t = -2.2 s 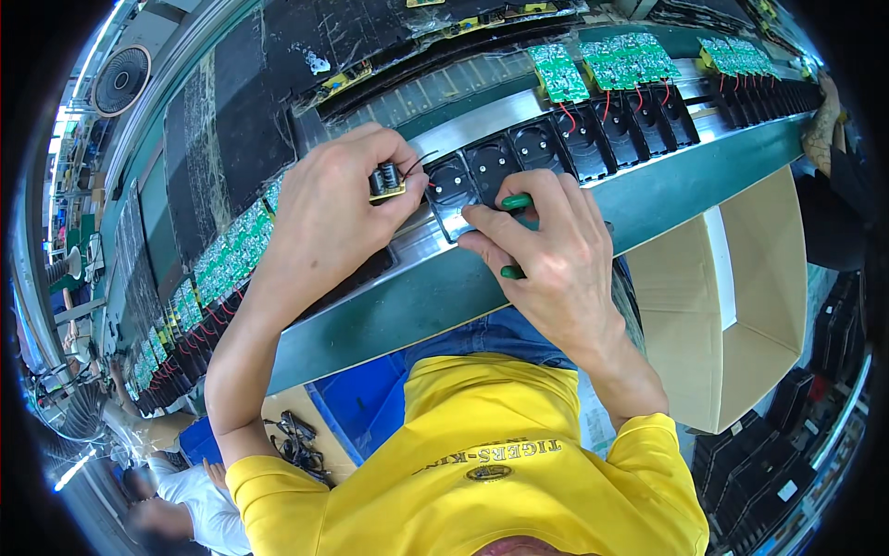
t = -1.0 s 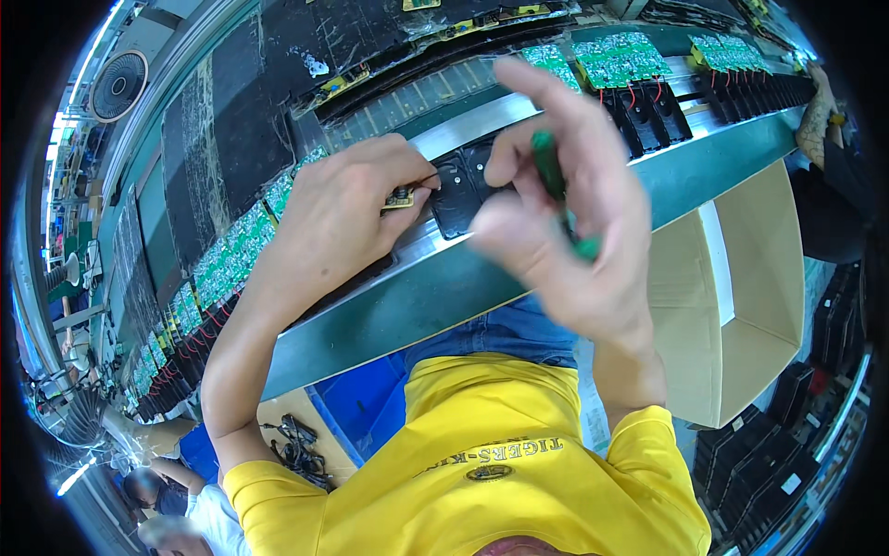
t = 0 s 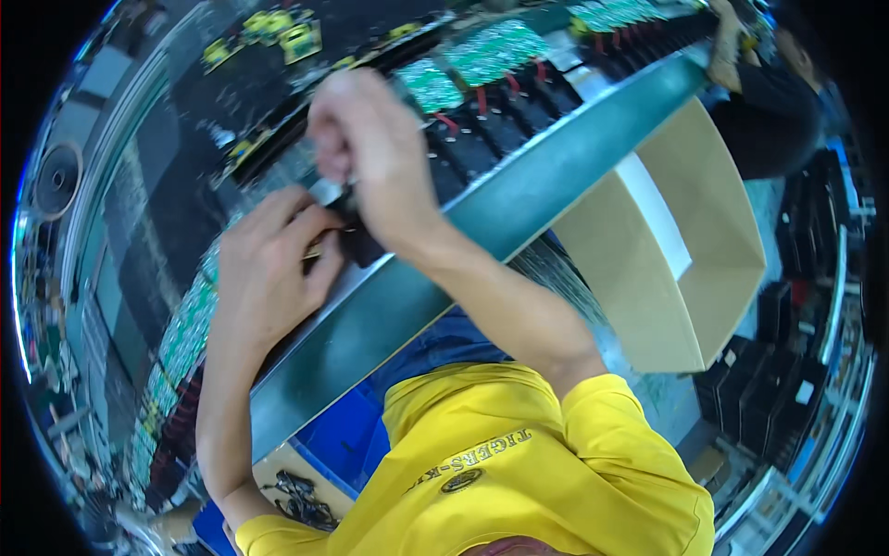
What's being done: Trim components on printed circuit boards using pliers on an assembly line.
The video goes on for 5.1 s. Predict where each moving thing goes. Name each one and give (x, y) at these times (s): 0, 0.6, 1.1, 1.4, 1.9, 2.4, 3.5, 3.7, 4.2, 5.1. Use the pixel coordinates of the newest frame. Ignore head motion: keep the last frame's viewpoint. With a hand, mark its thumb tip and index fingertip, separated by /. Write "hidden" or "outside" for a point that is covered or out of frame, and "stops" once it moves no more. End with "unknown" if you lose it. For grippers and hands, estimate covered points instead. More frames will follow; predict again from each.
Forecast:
green-handled cutting pliers: (344, 188) (433, 242) (434, 241) (434, 240) (432, 235) (361, 162) (409, 232) (420, 251) (490, 219) (527, 161)
circuit board with yellow transformer: (314, 252) (317, 229) (323, 229) hidden hidden hidden hidden (322, 182) (275, 224) (260, 219)
circuit board with yellow transformer: (300, 42) (300, 42) (300, 42) (300, 42) (300, 42) (300, 42) (300, 42) (300, 42) (300, 42) (346, 126)
black plastic adapter housing: (358, 234) (368, 226) (370, 228) (371, 230) (373, 228) (380, 230) hidden hidden (320, 267) (327, 271)
black plastic adapter housing: (382, 191) (382, 191) (382, 191) (382, 191) (382, 191) hidden hidden (370, 226) (399, 196) (399, 196)
left hand: (323, 232)/(329, 228) (341, 215)/(338, 213) (343, 212)/(340, 212) (353, 212)/(349, 213) (352, 217)/(347, 215) (347, 220)/(342, 223) (340, 241)/(337, 220) (325, 218)/(334, 176) (307, 236)/(310, 202) (358, 151)/(322, 43)
right hand: (336, 95)/(312, 140) (402, 249)/(395, 236) unknown

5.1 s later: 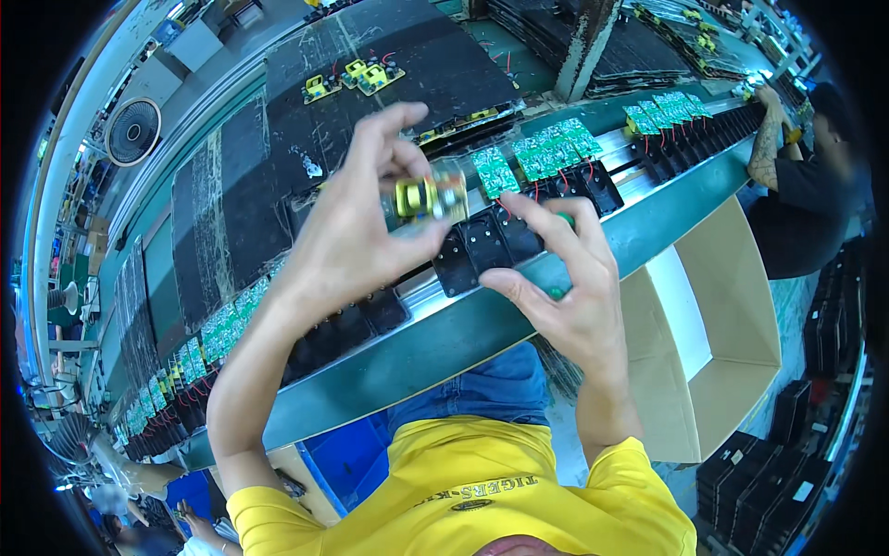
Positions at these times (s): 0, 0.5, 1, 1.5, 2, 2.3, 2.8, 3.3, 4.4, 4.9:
green-handled cutting pliers: (560, 253) (516, 259) (548, 297) (579, 257) (538, 275) (504, 287) (505, 289) (507, 286) (461, 216) (555, 268)
circuit board with yellow transformer: (424, 199) (425, 272) (412, 350) (430, 306) (400, 263) (399, 244) (398, 243) (410, 255) hidden hidden
left hand: (429, 218)/(415, 120) (430, 299)/(436, 153) (445, 355)/(465, 307) (490, 299)/(494, 294) (439, 268)/(431, 266) (413, 248)/(403, 245) (417, 247)/(405, 244) (424, 256)/(413, 253) (420, 255)/(421, 252) (422, 254)/(424, 249)
right hand: (487, 272)/(500, 220) (436, 292)/(430, 256) (457, 325)/(464, 306) (497, 293)/(502, 279) (472, 298)/(479, 276) (470, 288)/(474, 272) (469, 288)/(475, 272) (469, 290)/(472, 269) (481, 151)/(445, 173) (507, 239)/(491, 205)

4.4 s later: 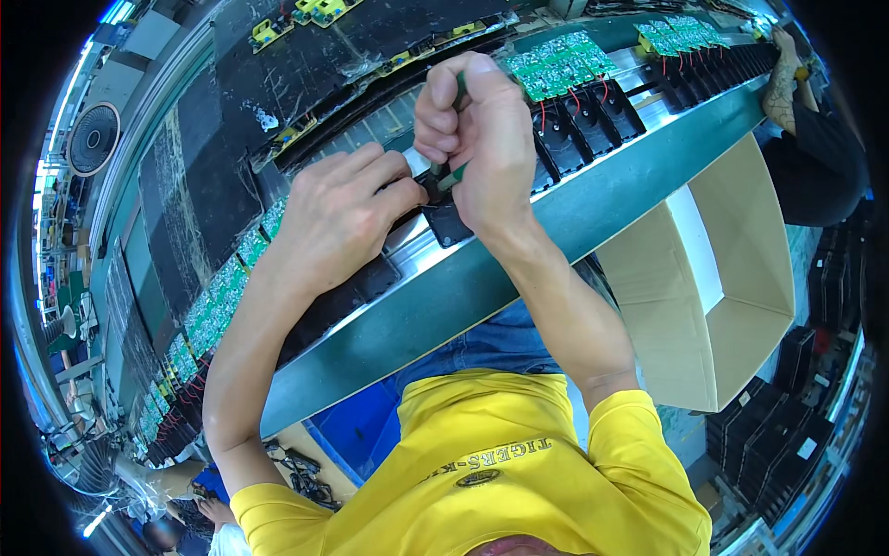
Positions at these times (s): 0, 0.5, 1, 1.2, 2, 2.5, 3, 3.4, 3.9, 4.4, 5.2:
green-handled cutting pliers: (451, 150) (586, 216) (516, 231) (517, 232) (518, 232) (481, 145) (449, 137) (543, 163) (506, 235) (636, 168) (589, 174)
circuit board with yellow transformer: hidden hidden (407, 204) (408, 204) hidden hidden hidden hidden hidden (331, 187) (331, 187)
circuit board with yellow transformer: (306, 9) (306, 9) (306, 9) (306, 9) (306, 9) (306, 9) (306, 9) (306, 9) (306, 9) (306, 9) (344, 38)
black plastic adapter housing: (444, 215) (444, 215) (447, 206) (446, 206) (451, 215) (460, 211) (460, 211) (460, 211) (446, 227) (396, 244) (396, 244)
left hand: (406, 201)/(407, 198) (408, 200)/(411, 195) (422, 193)/(419, 191) (422, 189)/(419, 186) (438, 184)/(430, 185) (429, 193)/(423, 193) (432, 193)/(427, 191) (428, 205)/(422, 201) (438, 169)/(448, 136) (379, 74)/(360, 56) (364, 58)/(344, 27)
right hand: (470, 67)/(426, 98) (519, 178)/(493, 132) (481, 233)/(477, 220) (482, 234)/(476, 221) (482, 237)/(474, 218) (498, 55)/(438, 56) (456, 63)/(416, 94) (520, 123)/(464, 105) (484, 233)/(478, 205) (579, 168)/(584, 136) (502, 186)/(506, 138)

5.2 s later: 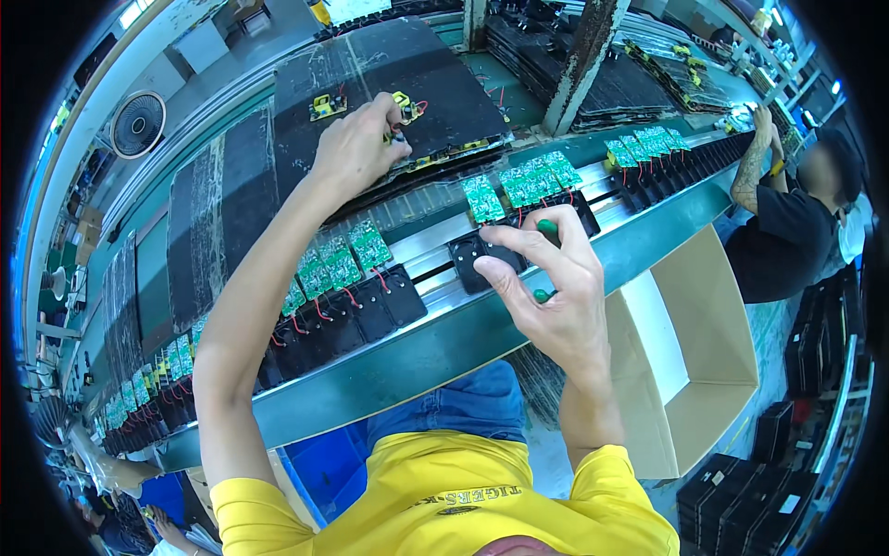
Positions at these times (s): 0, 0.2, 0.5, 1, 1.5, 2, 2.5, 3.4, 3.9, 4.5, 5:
green-handled cutting pliers: (545, 259) (546, 253) (538, 254) (567, 292) (513, 293) (514, 295) (529, 312) (476, 234) (525, 282) (511, 299) (512, 298)
circuit board with yellow transformer: (389, 132) (441, 214) (443, 272) (435, 277) (428, 243) (430, 247) (437, 251) hidden hidden (444, 253) (443, 250)
left hand: (400, 152)/(390, 122) (453, 230)/(445, 162) (473, 300)/(478, 219) (470, 284)/(463, 277) (445, 251)/(436, 250) (444, 250)/(433, 250) (445, 258)/(442, 253) (443, 256)/(444, 255) (448, 256)/(446, 255) (455, 249)/(452, 252) (456, 248)/(452, 251)
right hand: (484, 264)/(491, 231) (478, 267)/(486, 229) (461, 281)/(467, 246) (482, 305)/(491, 283) (481, 294)/(487, 278) (480, 295)/(486, 281) (481, 287)/(489, 250) (497, 169)/(468, 188) (489, 287)/(488, 264) (488, 295)/(488, 285) (487, 295)/(489, 284)

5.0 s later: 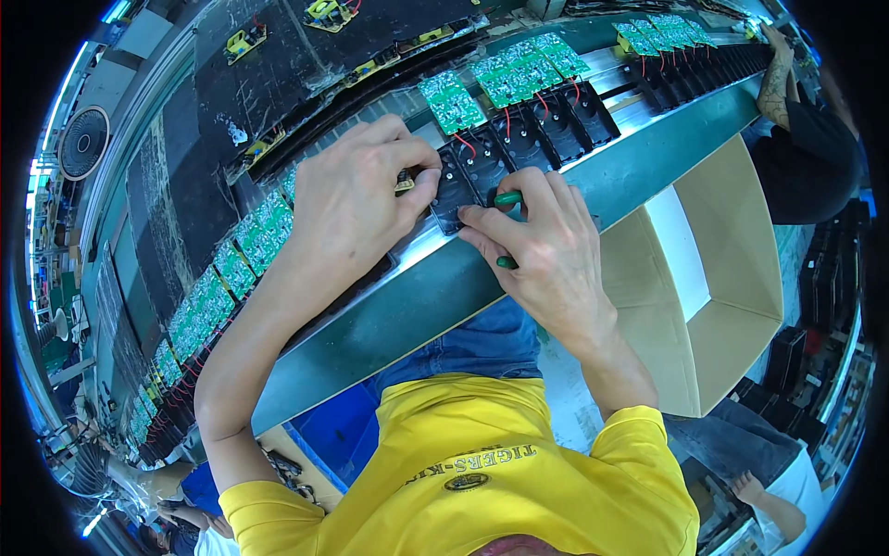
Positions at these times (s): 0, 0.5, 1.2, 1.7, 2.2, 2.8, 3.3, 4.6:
green-handled cutting pliers: (507, 228) (508, 226) (508, 225) (514, 138) (479, 148) (445, 159) (507, 194) (389, 397)
circuit board with yellow transformer: (403, 181) (401, 178) hidden hidden hidden hidden (359, 126) (388, 162)
black plastic adapter housing: (451, 192) (452, 191) (454, 193) (461, 193) hidden hidden (416, 181) (430, 218)
bunch of black housings with green boards: (542, 96) (542, 96) (542, 96) (542, 96) (542, 96) (542, 96) (542, 96) (518, 122)
left hand: (423, 172)/(420, 176) (421, 175)/(420, 171) (426, 173)/(422, 169) (434, 184)/(425, 181) (411, 188)/(403, 162) (384, 169)/(383, 135) (372, 136)/(382, 104) (390, 366)/(351, 344)
right hand: (474, 226)/(474, 212) (473, 224)/(474, 213) (470, 226)/(473, 213) (447, 104)/(424, 73) (417, 56)/(398, 66) (418, 158)/(422, 168) (453, 207)/(453, 201) (510, 152)/(466, 72)

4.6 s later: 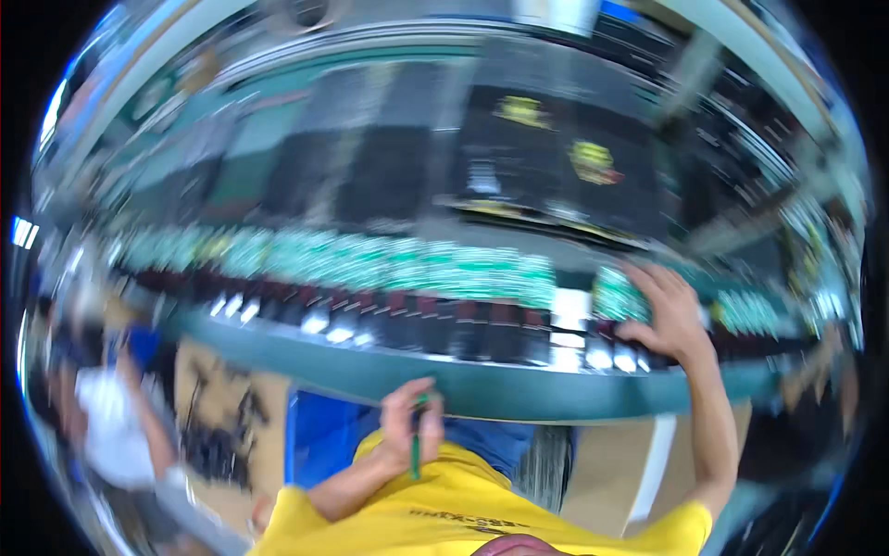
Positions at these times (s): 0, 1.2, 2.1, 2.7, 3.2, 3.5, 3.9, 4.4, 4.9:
green-handled cutting pliers: (417, 434) (303, 359) (315, 365) (273, 332) (277, 341) (279, 348) (278, 351) (264, 361) (295, 359)
bunch of black housings with green boards: (625, 317) (257, 263) (239, 267) hidden hidden hidden hidden hidden hidden
bunch of black housings with green boards: (750, 328) (750, 328) (750, 328) (747, 334) (724, 332) (639, 319) (628, 317) (599, 316) (613, 314)
left hand: (431, 413)/(423, 379) (307, 349)/(279, 331) (321, 353)/(297, 331) (288, 336)/(269, 322) (280, 334)/(263, 318) (283, 343)/(266, 327) (282, 345)/(266, 330) (270, 358)/(252, 345) (296, 351)/(274, 339)
right hand: (610, 334)/(623, 265) (234, 259)/(261, 205) (209, 260)/(222, 216) (738, 290)/(744, 290) (745, 339)/(749, 343) (677, 342)/(688, 336) (672, 344)/(690, 321) (617, 337)/(631, 259) (627, 332)/(637, 268)

